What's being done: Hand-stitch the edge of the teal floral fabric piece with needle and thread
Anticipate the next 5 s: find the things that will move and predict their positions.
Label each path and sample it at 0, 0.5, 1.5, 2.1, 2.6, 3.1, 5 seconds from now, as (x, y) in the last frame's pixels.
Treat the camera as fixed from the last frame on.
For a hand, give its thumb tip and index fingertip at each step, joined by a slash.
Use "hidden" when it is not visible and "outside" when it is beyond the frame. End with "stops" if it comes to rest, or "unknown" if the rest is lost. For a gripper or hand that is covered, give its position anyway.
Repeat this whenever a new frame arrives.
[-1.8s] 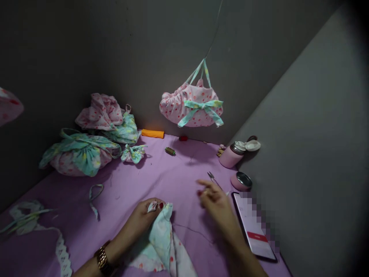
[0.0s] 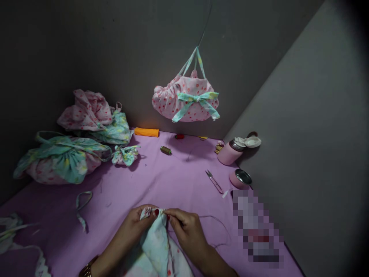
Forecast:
right hand: (171, 217)/(159, 212) (169, 218)/(160, 210) (165, 219)/(164, 224) stops

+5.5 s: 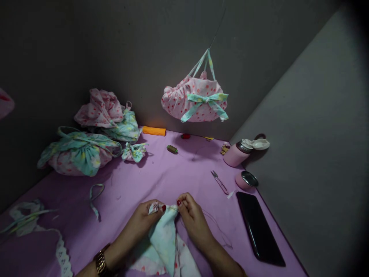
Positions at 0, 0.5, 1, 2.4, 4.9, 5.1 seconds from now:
sewing needle with thread: (177, 204) (172, 208) (171, 209) (170, 211) hidden (168, 210)
right hand: (178, 202)/(178, 209) (176, 210)/(169, 214) (175, 211)/(168, 214) (171, 212)/(171, 218) unknown

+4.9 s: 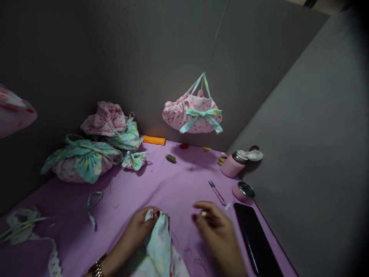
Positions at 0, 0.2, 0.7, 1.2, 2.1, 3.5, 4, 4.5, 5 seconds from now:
teal floral fabric piece: (159, 248) (160, 248) (159, 249) (160, 253) (160, 251) (160, 257) stops
left hand: (163, 213)/(161, 219) (164, 213)/(163, 219) (163, 213)/(161, 219) (166, 215)/(163, 223) (166, 213)/(165, 222) (165, 221)/(162, 228) (168, 219)/(163, 227) stops

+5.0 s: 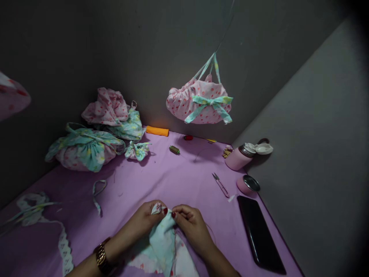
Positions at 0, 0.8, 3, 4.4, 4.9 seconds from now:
teal floral fabric piece: (163, 245) (163, 245) (168, 263) (163, 252) (165, 245)
sewing needle with thread: (171, 212) (170, 212) (227, 233) outside (174, 218)
left hand: (172, 209)/(166, 215) (172, 211)/(167, 217) (175, 227)/(173, 224) (169, 213)/(163, 221) (169, 213)/(168, 219)
right hand: (171, 212)/(169, 217) (170, 213)/(169, 218) (233, 237)/(225, 217) outside (178, 223)/(167, 218)

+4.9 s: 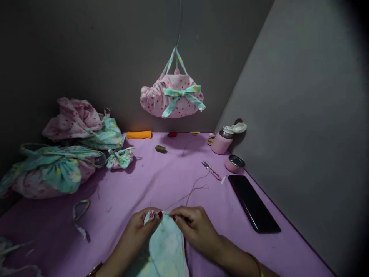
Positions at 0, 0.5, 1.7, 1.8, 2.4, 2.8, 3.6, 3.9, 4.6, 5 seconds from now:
sewing needle with thread: (170, 215) (169, 215) (168, 219) (168, 219) (169, 221) (169, 221) (181, 203) (239, 176) (184, 202) (197, 183)
left hand: (164, 212)/(165, 219) (164, 213)/(167, 218) (165, 217)/(161, 228) (165, 218)/(162, 228) (167, 219)/(164, 228) (168, 221)/(165, 229) (168, 220)/(164, 230) (167, 220)/(166, 229) (166, 218)/(167, 226) (166, 219)/(164, 229)
right hand: (175, 219)/(163, 217) (175, 218)/(162, 214) (172, 222)/(165, 224) (171, 222)/(166, 226) (170, 224)/(167, 228) (170, 224)/(167, 229) (184, 198)/(182, 203) (250, 170)/(256, 173) (187, 202)/(187, 208) (198, 184)/(196, 182)

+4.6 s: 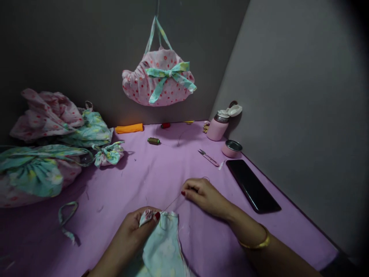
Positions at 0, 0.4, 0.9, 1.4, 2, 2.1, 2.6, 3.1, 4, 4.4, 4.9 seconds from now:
sewing needle with thread: (181, 192) (194, 171) (170, 203) (167, 210) (165, 213) stops
left hand: (162, 211)/(164, 219) (162, 212)/(162, 223) (161, 210)/(158, 222) (161, 209)/(164, 215) (161, 211)/(164, 215) (162, 211)/(164, 216) (162, 212)/(161, 222) (164, 214)/(159, 226) (164, 214)/(163, 224) (163, 214)/(162, 223) (165, 214)/(156, 228)
right hand: (184, 192)/(184, 199) (195, 172)/(193, 171) (175, 204)/(175, 209) (172, 211)/(165, 218) (171, 216)/(160, 219) (171, 217)/(161, 209) (172, 218)/(162, 220) (169, 220)/(164, 223) (167, 221)/(165, 224) (166, 219)/(166, 221) (167, 215)/(163, 214)

